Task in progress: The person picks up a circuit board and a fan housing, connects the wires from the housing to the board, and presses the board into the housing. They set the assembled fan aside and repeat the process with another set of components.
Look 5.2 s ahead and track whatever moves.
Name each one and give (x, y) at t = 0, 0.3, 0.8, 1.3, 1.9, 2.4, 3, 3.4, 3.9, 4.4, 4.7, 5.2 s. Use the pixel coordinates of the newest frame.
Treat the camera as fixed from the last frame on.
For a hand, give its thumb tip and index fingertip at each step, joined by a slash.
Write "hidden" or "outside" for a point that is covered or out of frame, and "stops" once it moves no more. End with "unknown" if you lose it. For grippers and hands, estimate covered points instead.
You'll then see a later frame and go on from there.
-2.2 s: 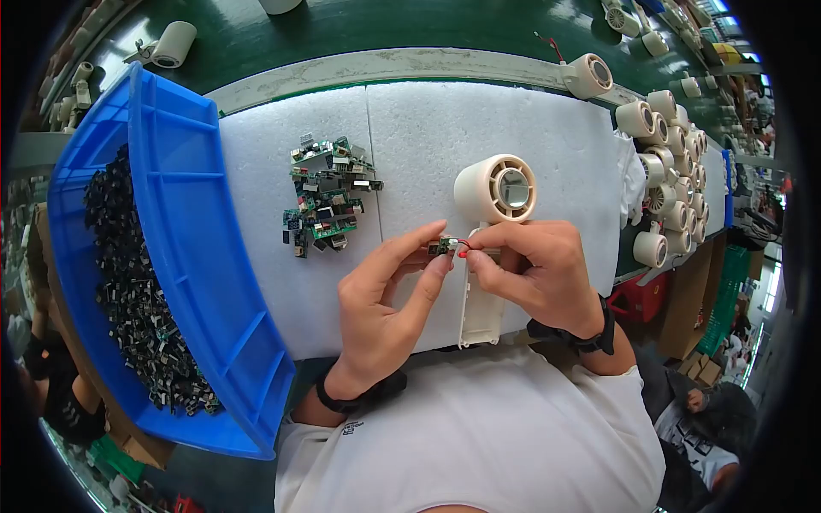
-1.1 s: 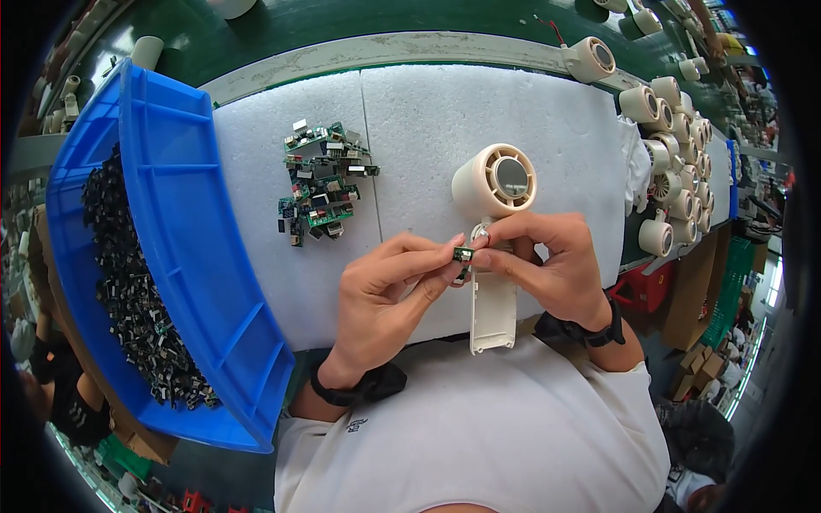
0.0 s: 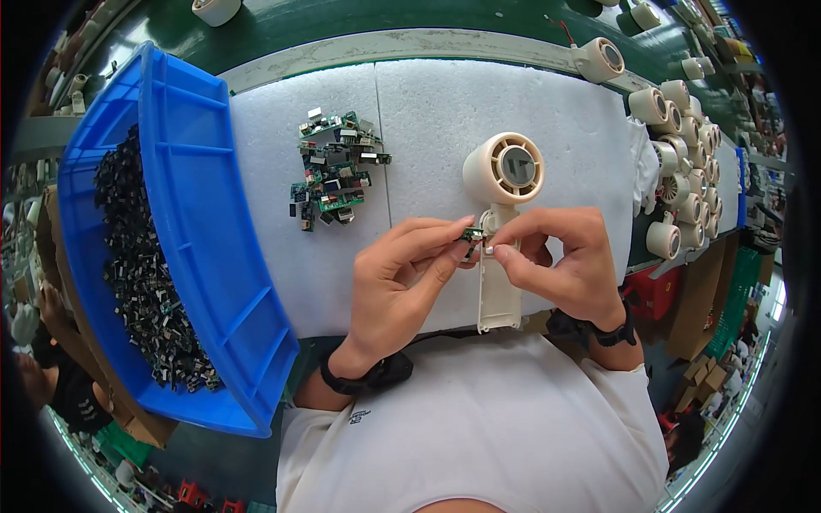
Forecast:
cream fan housing with handle: (503, 205) (496, 206) (496, 212) (498, 210) (495, 223) (498, 217) (490, 208) (488, 239) (543, 199) (548, 227) (548, 196) (494, 192)
small green circuit board: (472, 239) (472, 239) (475, 253) (473, 250) (467, 247) (468, 243) (468, 239) (479, 235) (491, 231) (486, 246) (495, 220) (476, 210)
left hand: (455, 254)/(469, 221) (458, 256)/(470, 222) (457, 267)/(477, 236) (456, 267)/(474, 236) (456, 262)/(469, 225) stops
right hand: (503, 260)/(499, 252) (497, 241)/(498, 236) (497, 252)/(495, 239) (490, 254)/(488, 241) (512, 232)/(512, 214) (509, 230)/(486, 215) (502, 234)/(483, 219) (508, 240)/(492, 224) (500, 233)/(490, 218) (479, 240)/(469, 222) (520, 221)/(491, 203) (513, 208)/(480, 195)

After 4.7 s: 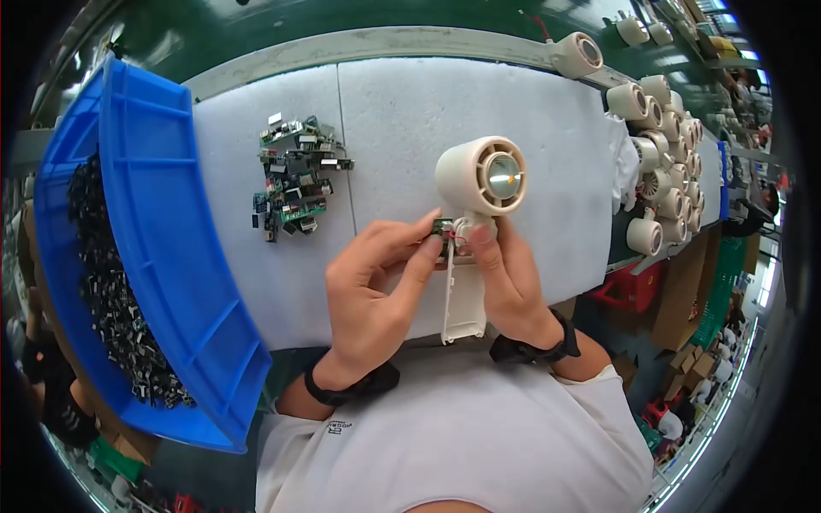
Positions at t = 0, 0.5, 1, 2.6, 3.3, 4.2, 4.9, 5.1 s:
cream fan housing with handle: (477, 210) (463, 204) (456, 215) outside outside stops
small green circuit board: (443, 232) (426, 223) (432, 248) outside outside stops
cream fan housing with handle: (578, 3) (578, 3) (578, 3) (578, 3) (578, 3) outside (506, 211) (505, 225)
small green circuit board: hidden hidden hidden hidden (289, 243) (292, 232) (387, 293) (439, 292)
round cream fan head: (631, 31) (631, 31) (631, 31) (631, 31) (574, 21) (592, 81) stops
left hand: (432, 247)/(436, 215) (429, 241)/(433, 209) (411, 255)/(412, 230) (295, 260)/(285, 249) (290, 259)/(280, 245) (295, 254)/(282, 232) (378, 303)/(380, 292) (426, 307)/(440, 290)
right hand: (479, 227)/(450, 210) (472, 215)/(440, 203) (458, 231)/(438, 213) (393, 15)/(378, 39) (563, 32)/(566, 10) outside (537, 225)/(513, 220) (508, 264)/(489, 248)

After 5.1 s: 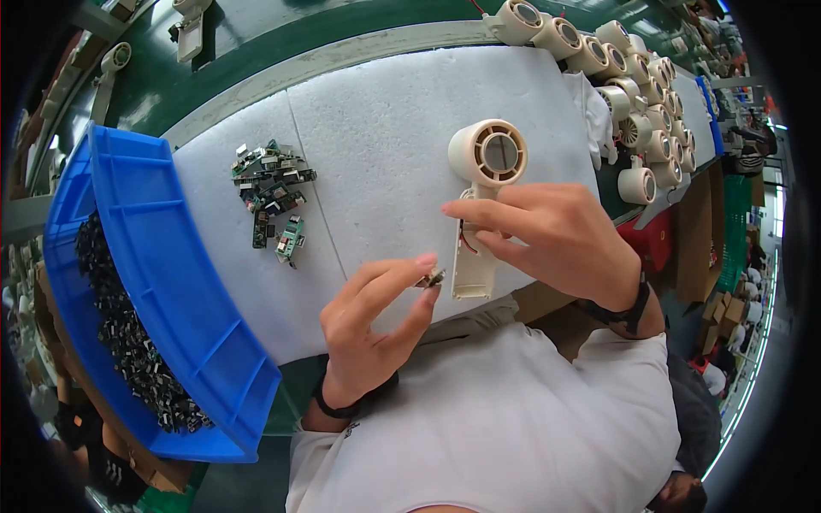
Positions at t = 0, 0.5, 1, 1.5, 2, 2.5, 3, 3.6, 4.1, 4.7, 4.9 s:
cream fan housing with handle: (484, 187) (484, 187) (463, 218) (452, 232) (447, 229) (448, 223) (447, 232) (450, 229) (461, 235) (469, 241) (482, 235)
small green circuit board: (431, 278) (425, 303) (397, 313) (362, 253) (378, 250) (383, 247) (387, 256) (401, 250) (411, 274) (380, 276) (375, 268)
left hand: (422, 296)/(429, 275) (413, 316)/(434, 293) (392, 326)/(403, 302) (374, 266)/(363, 243) (387, 260)/(375, 239) (391, 258)/(378, 237) (402, 265)/(387, 244) (393, 267)/(390, 229) (396, 287)/(405, 259) (375, 286)/(383, 263) (369, 278)/(373, 253)
right hand: (503, 239)/(478, 225) (465, 251)/(450, 242) (411, 259)/(426, 256) (409, 272)/(415, 259) (410, 263)/(411, 250) (411, 260)/(410, 244) (417, 269)/(417, 254) (434, 258)/(434, 250) (434, 282)/(435, 273) (421, 285)/(420, 273) (424, 288)/(422, 270)

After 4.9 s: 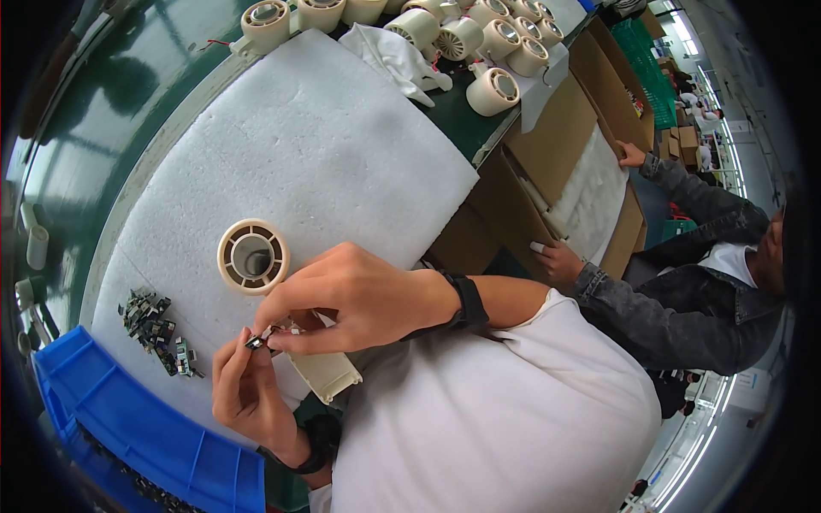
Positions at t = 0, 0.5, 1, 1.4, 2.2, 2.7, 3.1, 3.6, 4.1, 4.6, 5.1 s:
cream fan housing with handle: (276, 292) (278, 290) (260, 302) (269, 300) (251, 288) (248, 292) (259, 287) (269, 288) (271, 290) (278, 299) (278, 301)
small green circuit board: (257, 342) (267, 334) (264, 338) (272, 336) (238, 341) (235, 330) (244, 326) (255, 330) (258, 330) (265, 338) (263, 341)
large cardboard box: (564, 186) (564, 186) (564, 186) (564, 186) (564, 186) (549, 235) (549, 233) (539, 231) (546, 234) (553, 241) (541, 236)
left hand: (259, 352)/(245, 333) (270, 351)/(253, 330) (284, 344)/(263, 321) (286, 344)/(265, 325) (263, 349)/(243, 337) (250, 343)/(232, 324) (255, 339)/(235, 321) (257, 345)/(238, 326) (260, 342)/(241, 321) (285, 352)/(270, 336) (285, 342)/(266, 327)
right hand: (283, 350)/(268, 338) (300, 360)/(272, 355) (303, 326)/(288, 317) (300, 327)/(291, 321) (272, 342)/(275, 331) (594, 267)/(617, 287) (573, 228)/(601, 223) (463, 259)/(484, 229) (458, 244)/(466, 230) (422, 222)/(419, 200) (407, 236)/(399, 207)

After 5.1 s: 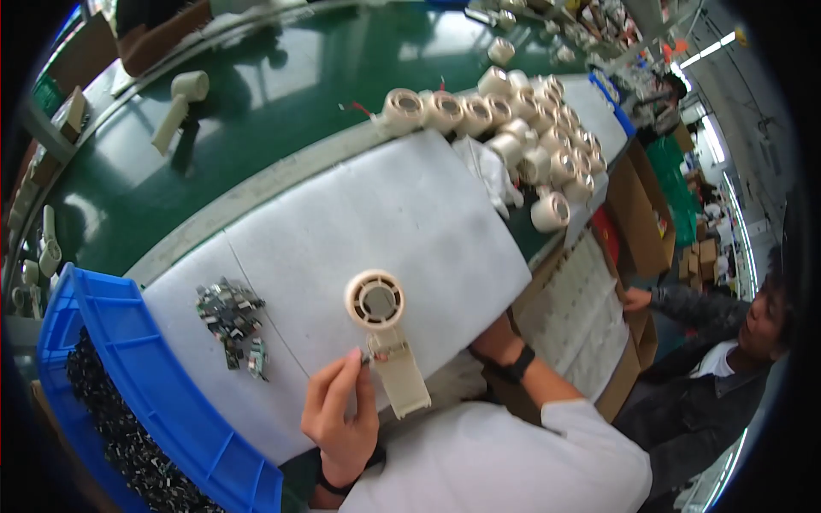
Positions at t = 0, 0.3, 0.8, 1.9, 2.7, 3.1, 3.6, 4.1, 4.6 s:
cream fan housing with handle: (385, 331) (372, 335) (362, 338) (254, 84) (215, 90) stops
small green circuit board: (364, 358) (352, 363) (339, 367) (240, 75) (207, 75) (207, 75) (207, 75) (207, 75) hidden
small green circuit board: hidden hidden hidden (262, 362) (279, 375) (282, 384) (275, 385) (270, 387) (268, 384)
round cream fan head: (500, 50) (500, 50) (500, 50) (500, 50) (500, 50) (500, 50) (456, 60) (496, 58) (599, 189)
left hand: (357, 373)/(353, 353) (366, 375)/(358, 362) (371, 369)/(364, 353) (290, 377)/(269, 363) (289, 394)/(270, 377) (290, 397)/(277, 382) (280, 392)/(271, 384) (278, 396)/(268, 387) (272, 394)/(264, 384)
right hand: (454, 322)/(453, 297) (479, 325)/(480, 305) (471, 347)/(466, 332) (281, 84)/(294, 63) (400, 129)/(396, 85) (441, 68)/(448, 55) (443, 62)/(455, 49) (499, 65)/(499, 45) (595, 197)/(601, 178)

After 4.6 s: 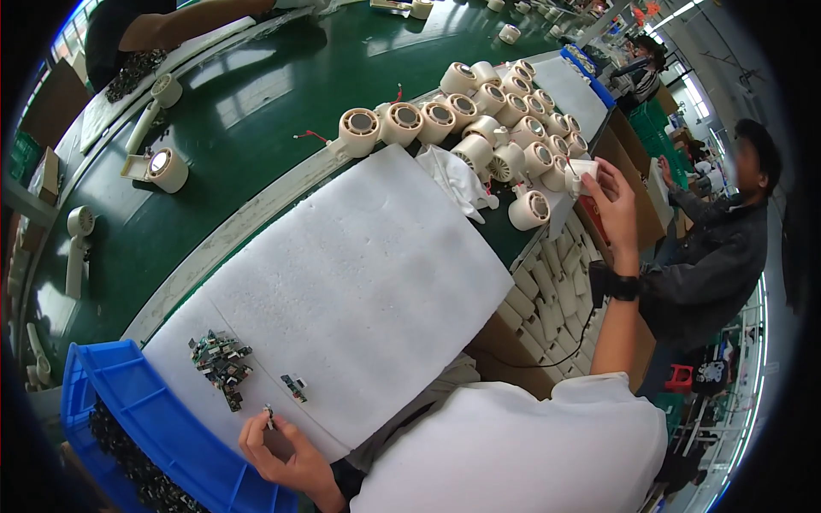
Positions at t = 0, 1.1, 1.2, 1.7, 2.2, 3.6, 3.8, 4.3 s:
small green circuit board: (269, 417) (274, 418) (280, 419) (280, 400) (278, 402) (271, 406) (266, 382) (266, 404)
round cream fan head: (581, 176) (554, 189) stops
left hand: (275, 425)/(265, 418) (280, 427)/(270, 424) (284, 428)/(274, 424) (281, 411)/(266, 407) (289, 412)/(269, 401) (277, 413)/(261, 407) (268, 416)/(253, 408) (270, 412)/(252, 405)
right hand: (577, 184)/(582, 162) (423, 297)/(433, 296) (417, 300)/(428, 300) (419, 296)/(434, 297) (415, 300)/(429, 299) (411, 304)/(425, 305) stops

